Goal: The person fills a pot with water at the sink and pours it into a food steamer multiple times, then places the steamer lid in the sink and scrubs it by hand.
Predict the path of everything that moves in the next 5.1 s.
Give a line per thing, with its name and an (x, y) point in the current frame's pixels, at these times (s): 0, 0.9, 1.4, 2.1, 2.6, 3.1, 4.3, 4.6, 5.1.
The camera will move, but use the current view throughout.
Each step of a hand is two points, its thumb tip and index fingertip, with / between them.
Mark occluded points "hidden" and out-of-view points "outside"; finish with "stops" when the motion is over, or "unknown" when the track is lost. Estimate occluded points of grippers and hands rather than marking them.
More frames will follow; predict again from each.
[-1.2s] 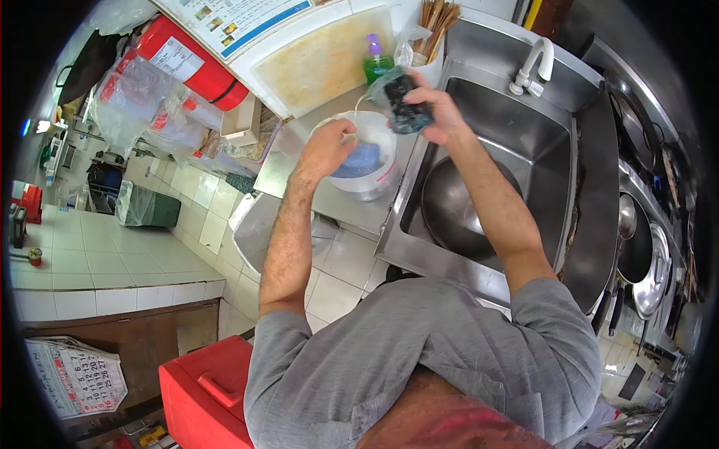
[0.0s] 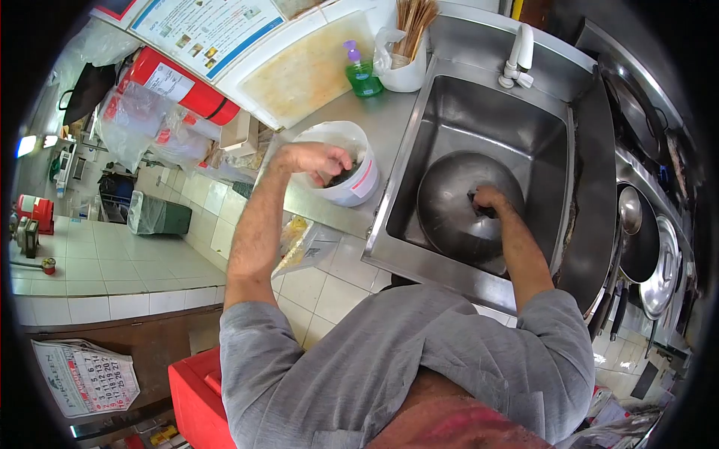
domed steel steamer lid with black knob: (470, 207) (488, 204) (500, 212) (455, 180) (427, 174) (427, 170) (430, 171) (437, 170) (438, 168)
black scouring pad: (336, 174) (320, 136) (448, 138) (406, 172) (384, 193) (385, 192) (388, 191) (393, 176) (391, 164)
blue sponge: (477, 203) (500, 232) (507, 254) (475, 170) (422, 118) (412, 135) (434, 107) hidden hidden
left hand: (341, 170)/(348, 168) (302, 131)/(306, 119) (453, 143)/(448, 135) (421, 178)/(413, 164) (394, 195)/(386, 182) (392, 191)/(387, 180) (400, 191)/(392, 181) (404, 173)/(392, 163) (402, 162)/(393, 154)
right hand: (478, 206)/(478, 198) (503, 248)/(504, 229) (511, 271)/(512, 252) (467, 177)/(481, 159) (419, 127)/(423, 112) (397, 144)/(400, 132) (428, 105)/(434, 104) (439, 158)/(445, 148) (429, 163)/(430, 149)

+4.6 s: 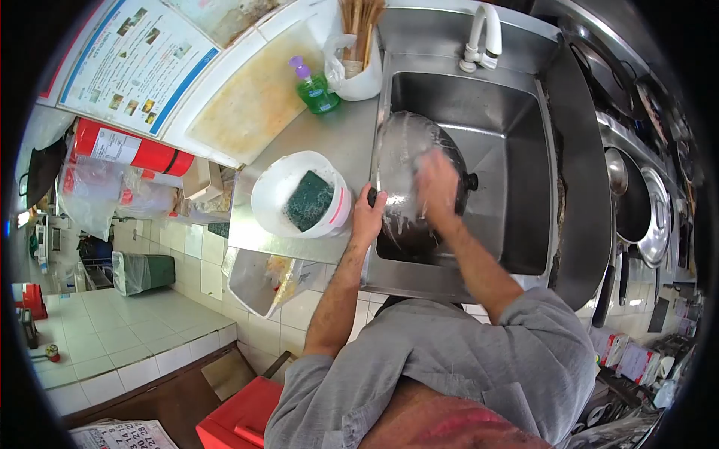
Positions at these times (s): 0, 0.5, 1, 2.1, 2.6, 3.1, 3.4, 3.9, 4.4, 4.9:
black scouring pad: (372, 196) (368, 186) (374, 225) (374, 226) (370, 209) (371, 203) hidden hidden hidden hidden
blue sponge: hidden hidden hidden hidden hidden hidden hidden (408, 126) (445, 138) (425, 161)
left hand: (383, 192)/(368, 182) (380, 183)/(367, 174) (386, 221)/(373, 213) (387, 224)/(377, 212) (384, 202)/(373, 194) (381, 195)/(380, 191) (369, 209)/(370, 205) (372, 208)/(373, 205) (380, 206)/(378, 204) (375, 195)/(374, 197)
right hand: (418, 169)/(422, 156) (409, 178)/(407, 163) (396, 128)/(400, 123) (381, 116)/(383, 113) (407, 141)/(407, 128) (404, 141)/(406, 130) (386, 133)/(389, 125) (412, 127)/(412, 123) (446, 134)/(443, 136) (423, 171)/(421, 156)

